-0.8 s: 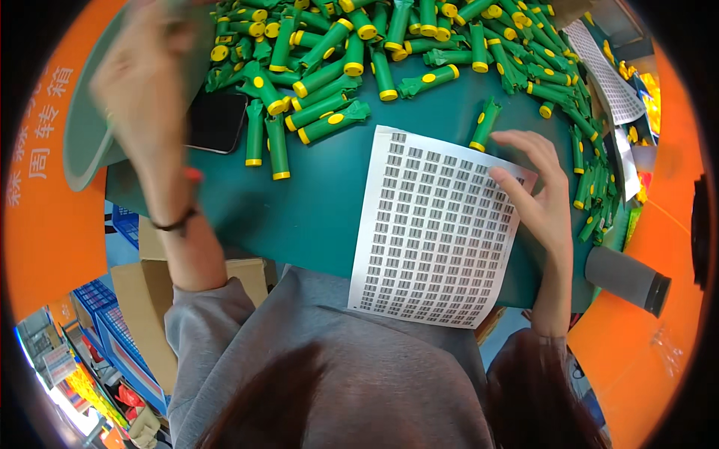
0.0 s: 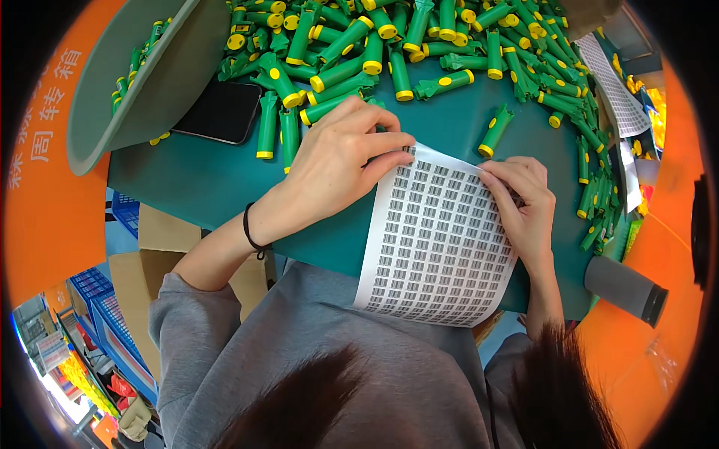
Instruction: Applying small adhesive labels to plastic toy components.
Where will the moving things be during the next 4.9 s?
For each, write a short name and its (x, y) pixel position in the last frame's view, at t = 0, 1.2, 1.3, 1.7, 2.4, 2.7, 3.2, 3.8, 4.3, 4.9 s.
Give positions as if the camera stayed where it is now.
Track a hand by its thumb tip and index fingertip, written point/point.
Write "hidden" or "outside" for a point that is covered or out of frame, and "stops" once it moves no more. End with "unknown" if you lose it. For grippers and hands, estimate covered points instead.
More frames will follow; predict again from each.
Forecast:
green toy tube with yellow cap: (495, 131) (495, 131) (495, 131) (495, 131) (495, 137) (483, 168) (472, 169) (472, 173) (470, 170) (471, 176)
small barcode sticker: (408, 148) (421, 157) (428, 164) (444, 177) hidden hidden hidden hidden (490, 176) (479, 179)
left hand: (400, 159)/(404, 142) (412, 169)/(417, 154) (423, 174)/(429, 159) (423, 180)/(431, 165) (409, 157)/(422, 143) (423, 146)/(425, 134) (481, 175)/(481, 164) (475, 180)/(480, 167) (475, 170)/(484, 159) (480, 172)/(473, 171)
right hand: (487, 178)/(487, 169) (476, 186)/(481, 175) (458, 182)/(463, 169) (454, 187)/(456, 176) (514, 140)/(493, 120) (495, 171)/(503, 139) (488, 190)/(498, 151) (482, 196)/(495, 154) (481, 195)/(492, 151) (481, 198)/(489, 154)

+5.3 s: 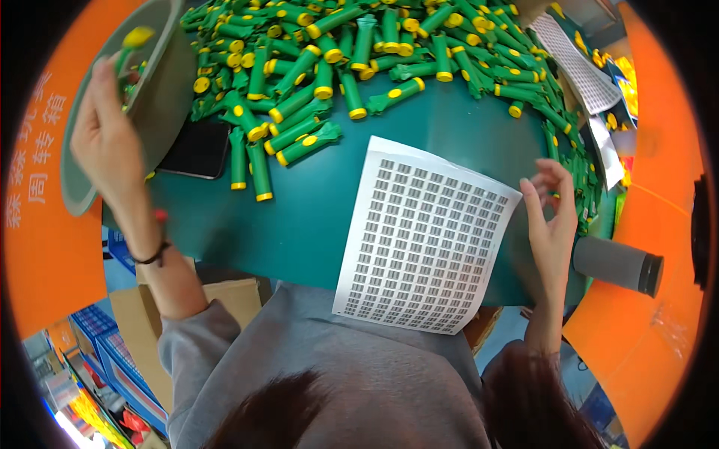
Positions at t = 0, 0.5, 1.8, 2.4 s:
white sheet of barcode labels: (422, 238) (412, 253) (387, 236) (384, 229)
small barcode sticker: (502, 201) (502, 201) (472, 186) (463, 163)
left hand: (136, 64)/(150, 57) (467, 214)/(484, 188) (435, 194)/(454, 186) (440, 172)/(440, 160)
right hand: (521, 191)/(535, 158) (492, 210)/(507, 169) (480, 194)/(475, 159) (518, 140)/(518, 123)

